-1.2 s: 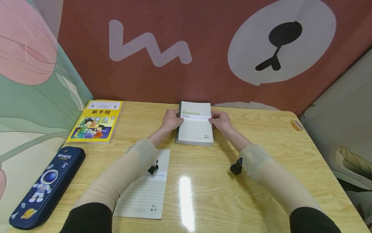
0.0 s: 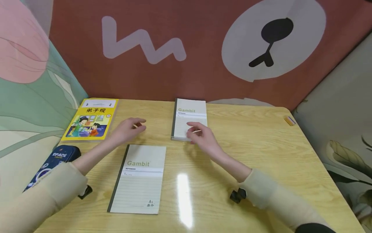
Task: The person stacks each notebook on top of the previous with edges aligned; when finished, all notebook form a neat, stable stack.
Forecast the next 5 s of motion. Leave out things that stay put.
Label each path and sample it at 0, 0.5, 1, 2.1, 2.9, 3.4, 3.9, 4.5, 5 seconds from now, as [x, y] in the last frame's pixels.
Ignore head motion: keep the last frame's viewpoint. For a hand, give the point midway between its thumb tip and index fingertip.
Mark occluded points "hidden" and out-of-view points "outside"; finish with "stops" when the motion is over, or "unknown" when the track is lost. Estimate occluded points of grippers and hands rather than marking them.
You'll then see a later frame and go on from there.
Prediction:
white Gambit notebook: [139, 177] [139, 177] [138, 175] [137, 176] [137, 173] [145, 154] [160, 132] [178, 116] [189, 113]
left hand: [148, 124] [128, 139] [127, 147] [127, 152] [126, 154] [132, 137] [146, 117] [163, 104] [172, 104]
right hand: [189, 129] [169, 152] [160, 162] [164, 165] [161, 166] [171, 149] [186, 129] [203, 112] [212, 109]

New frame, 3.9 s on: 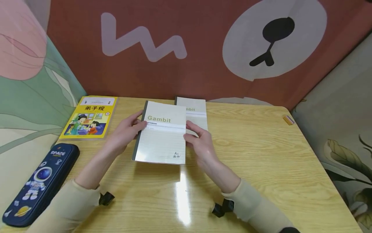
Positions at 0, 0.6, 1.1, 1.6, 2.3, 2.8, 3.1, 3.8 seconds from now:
white Gambit notebook: [162, 131] [180, 115] [190, 112] [191, 113] [190, 115] stops
left hand: [146, 116] [163, 102] [173, 103] [174, 107] [174, 111] stops
right hand: [186, 128] [204, 111] [212, 108] [212, 110] [210, 113] stops

